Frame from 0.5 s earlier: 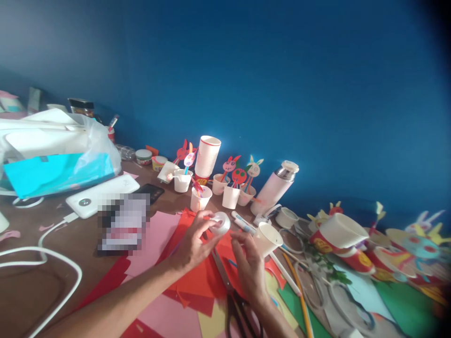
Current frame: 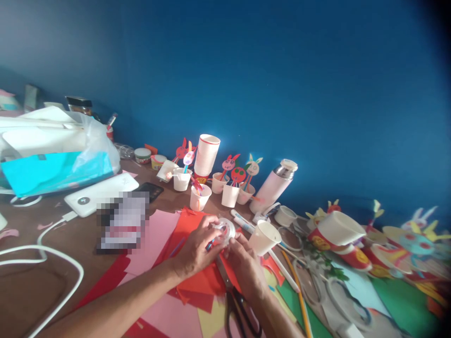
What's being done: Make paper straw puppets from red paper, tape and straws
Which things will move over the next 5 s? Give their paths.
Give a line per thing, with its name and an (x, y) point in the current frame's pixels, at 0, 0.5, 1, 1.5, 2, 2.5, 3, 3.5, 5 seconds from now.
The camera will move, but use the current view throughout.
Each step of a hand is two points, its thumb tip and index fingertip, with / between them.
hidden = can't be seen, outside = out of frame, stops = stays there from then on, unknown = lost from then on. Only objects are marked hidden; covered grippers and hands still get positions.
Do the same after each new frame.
left hand: (223, 241)/(225, 238) (224, 244)/(225, 241) (225, 247)/(225, 246) (225, 249)/(226, 246) (225, 249)/(224, 248) (224, 248)/(225, 247) (227, 251)/(227, 245) (222, 245)/(228, 238) (225, 252)/(225, 245)
right hand: (230, 239)/(226, 235) (227, 244)/(224, 236) (227, 243)/(224, 234) (227, 243)/(224, 233) (228, 244)/(224, 235) (226, 247)/(224, 235) (230, 240)/(225, 233) (239, 232)/(229, 231) unknown

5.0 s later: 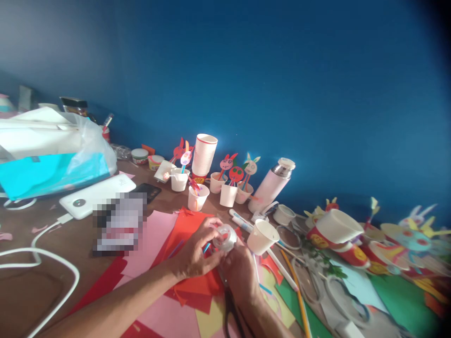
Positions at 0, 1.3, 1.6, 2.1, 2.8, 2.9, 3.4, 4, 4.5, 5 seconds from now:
short blue straw piece: (206, 247) hidden hidden (219, 229) (220, 227) stops
left hand: (223, 253)/(223, 246) (217, 250)/(226, 238) (224, 240)/(224, 236) (220, 243)/(222, 240) (224, 241)/(224, 240) (225, 241)/(223, 241) (225, 247)/(224, 245) (219, 245)/(218, 248) (214, 248)/(216, 249) (213, 248)/(218, 249)

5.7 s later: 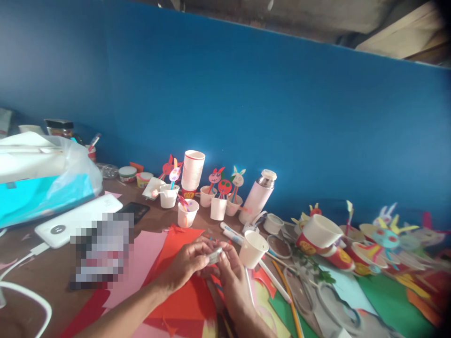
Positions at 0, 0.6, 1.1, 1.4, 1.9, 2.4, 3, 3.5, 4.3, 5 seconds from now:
left hand: (211, 259)/(212, 263) (205, 265)/(204, 266) (205, 263)/(206, 266) (206, 263)/(206, 266) (205, 267)/(205, 266) (208, 269)/(206, 265) (213, 265)/(209, 267) (210, 266)/(210, 267) stops
right hand: (220, 252)/(218, 249) (214, 259)/(212, 250) (215, 257)/(214, 250) stops

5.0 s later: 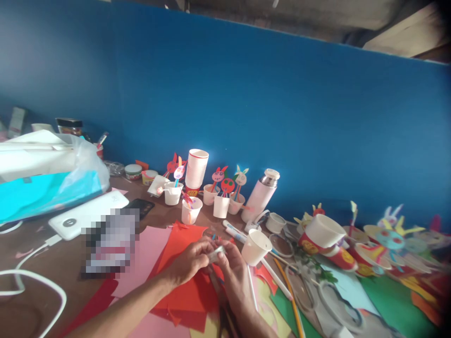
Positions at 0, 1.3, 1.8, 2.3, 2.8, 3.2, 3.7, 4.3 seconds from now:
roll of clear tape: (216, 253) (212, 247) (213, 249) (214, 249) (211, 248) (212, 245) (212, 241) (209, 241)
left hand: (211, 261)/(213, 262) (217, 258)/(214, 254) (216, 261)/(215, 257) (219, 258)/(215, 259) (217, 255)/(209, 259) (218, 251)/(212, 255) (214, 246)/(217, 245) (212, 245)/(214, 246)
right hand: (220, 251)/(217, 245) (223, 250)/(218, 243) (226, 248)/(221, 251) (226, 253)/(221, 259) (232, 247)/(226, 244) (236, 243)/(234, 239) (231, 246)/(230, 243) (227, 254)/(229, 254)

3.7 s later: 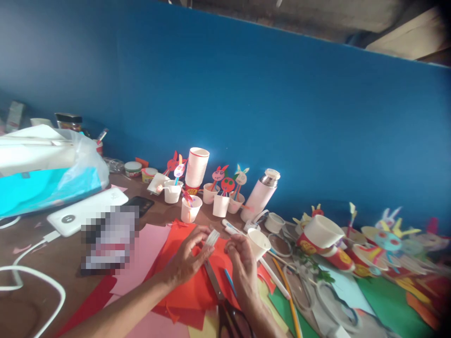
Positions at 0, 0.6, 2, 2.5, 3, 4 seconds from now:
roll of clear tape: (211, 239) (209, 239) (207, 244) (209, 251) (208, 253) (205, 250)
left hand: (214, 244)/(216, 244) (211, 243)/(213, 244) (215, 255)/(205, 255) (217, 263)/(208, 261) unknown
right hand: (230, 245)/(229, 242) (226, 253)/(228, 253) (222, 248)/(222, 242) (220, 246)/(219, 255) (225, 245)/(218, 254) (226, 248)/(221, 254)

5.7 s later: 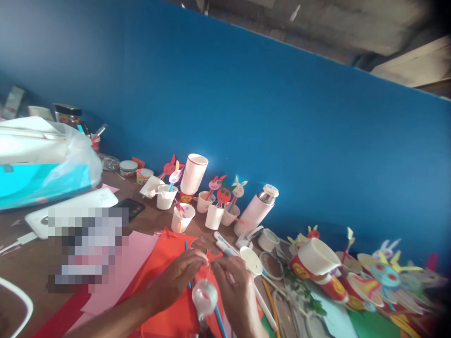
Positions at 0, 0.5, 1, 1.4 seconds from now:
roll of clear tape: (204, 297) (201, 292) (196, 289) (193, 295)
left hand: (201, 260)/(208, 269) (207, 280)/(202, 270) (205, 275)/(201, 276) (205, 263)/(204, 270)
right hand: (214, 263)/(208, 270) (208, 265)/(201, 276) (207, 265)/(200, 274) (206, 255)/(197, 260)

